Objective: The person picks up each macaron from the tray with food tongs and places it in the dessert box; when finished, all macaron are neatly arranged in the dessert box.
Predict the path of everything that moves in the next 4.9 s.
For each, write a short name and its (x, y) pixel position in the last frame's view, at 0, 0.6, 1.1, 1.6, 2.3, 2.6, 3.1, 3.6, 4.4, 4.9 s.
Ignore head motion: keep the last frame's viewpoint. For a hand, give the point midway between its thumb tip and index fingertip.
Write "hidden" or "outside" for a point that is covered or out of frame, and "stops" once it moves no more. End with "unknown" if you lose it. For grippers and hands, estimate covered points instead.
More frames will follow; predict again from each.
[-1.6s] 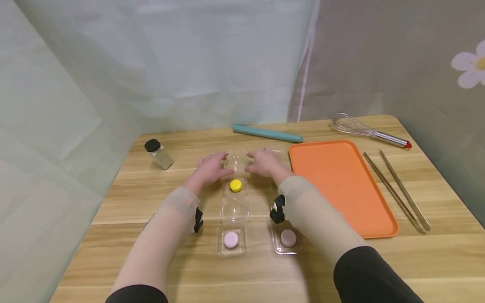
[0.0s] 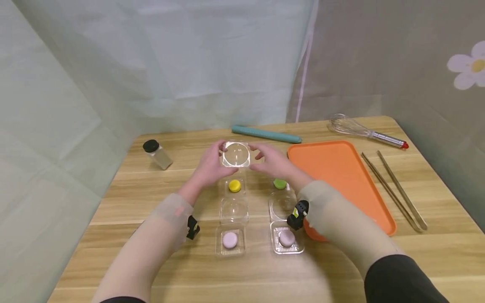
clear plastic dome lid: (236, 154) (236, 155) (239, 157) (239, 160) (238, 167) (236, 163) (236, 165) (234, 174) (234, 182) (233, 180)
left hand: (224, 156) (224, 156) (224, 158) (225, 161) (225, 161) (221, 161) (222, 165) (220, 174) (219, 181) (219, 180)
right hand: (240, 156) (241, 151) (241, 153) (243, 152) (239, 157) (234, 159) (233, 163) (229, 173) (229, 182) (229, 181)

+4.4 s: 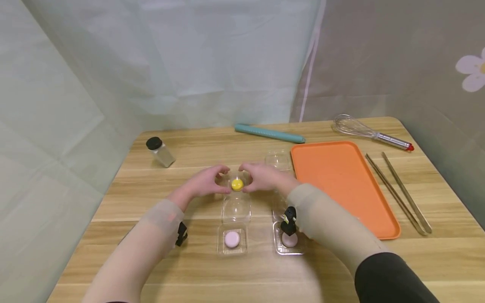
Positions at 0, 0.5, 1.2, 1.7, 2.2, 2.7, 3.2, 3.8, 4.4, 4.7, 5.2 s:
left hand: (222, 180) (222, 179) (221, 181) (221, 169) (247, 155) (260, 159) (262, 161) (262, 154) (265, 150) (267, 152) (264, 145)
right hand: (232, 181) (232, 180) (234, 177) (266, 158) (286, 156) (283, 159) (281, 160) (280, 153) (276, 150) (276, 149) (282, 143)

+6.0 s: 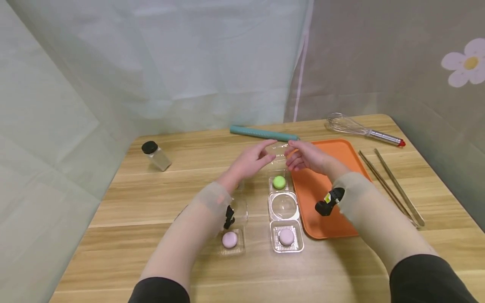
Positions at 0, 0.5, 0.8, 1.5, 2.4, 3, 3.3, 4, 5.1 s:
clear plastic dome lid: (279, 155) (280, 159) (280, 165) (280, 172) (279, 176) stops
left hand: (269, 148) (267, 156) (269, 164) (271, 170) (269, 174) (268, 174) (267, 176) stops
right hand: (278, 149) (280, 155) (280, 163) (278, 170) (274, 173) (274, 174) (273, 176) (272, 176) (283, 174)

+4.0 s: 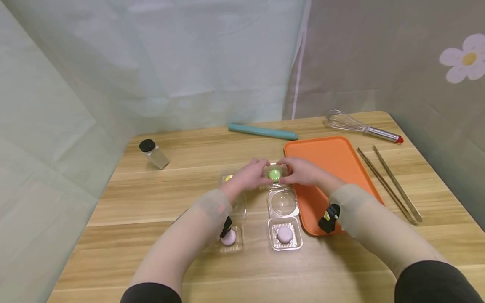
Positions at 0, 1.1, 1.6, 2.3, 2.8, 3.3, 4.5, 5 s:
clear plastic dome lid: (283, 202) (283, 202) (283, 202) (282, 201) (281, 200) (281, 197) (279, 185) (278, 187)
left hand: (264, 174) (263, 174) (264, 195) (265, 201) (264, 200) (266, 195) (262, 184) (258, 181)
right hand: (270, 173) (281, 171) (286, 189) (286, 200) (285, 199) (284, 195) (285, 183) (278, 188)

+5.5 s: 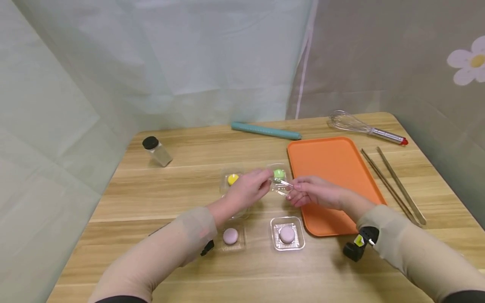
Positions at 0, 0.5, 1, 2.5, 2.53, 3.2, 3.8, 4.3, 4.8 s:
clear plastic dome lid: (281, 186) (282, 188) (283, 195) (287, 231) (288, 230) (287, 225) stops
left hand: (263, 182) (270, 186) (270, 191) (274, 236) (274, 235) (273, 233) (274, 231) (274, 229) (250, 207)
right hand: (282, 190) (286, 190) (286, 196) (286, 236) (286, 236) (287, 233) (286, 231) (286, 230) (277, 209)

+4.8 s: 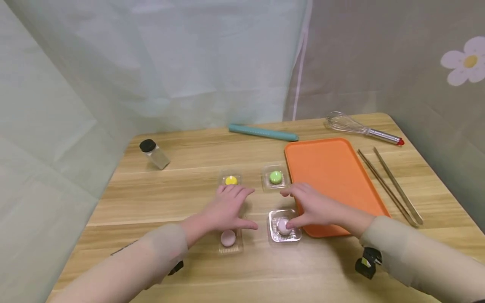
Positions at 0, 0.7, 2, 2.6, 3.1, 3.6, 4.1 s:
clear plastic dome lid: (231, 208) (231, 208) (231, 200) (231, 190) (229, 188) (230, 188) (233, 191)
left hand: (247, 208) (213, 201) (214, 199) (213, 190) (214, 189) (213, 190) (218, 195)
right hand: (274, 210) (242, 204) (233, 195) (232, 187) (232, 180) (234, 182) (233, 187)

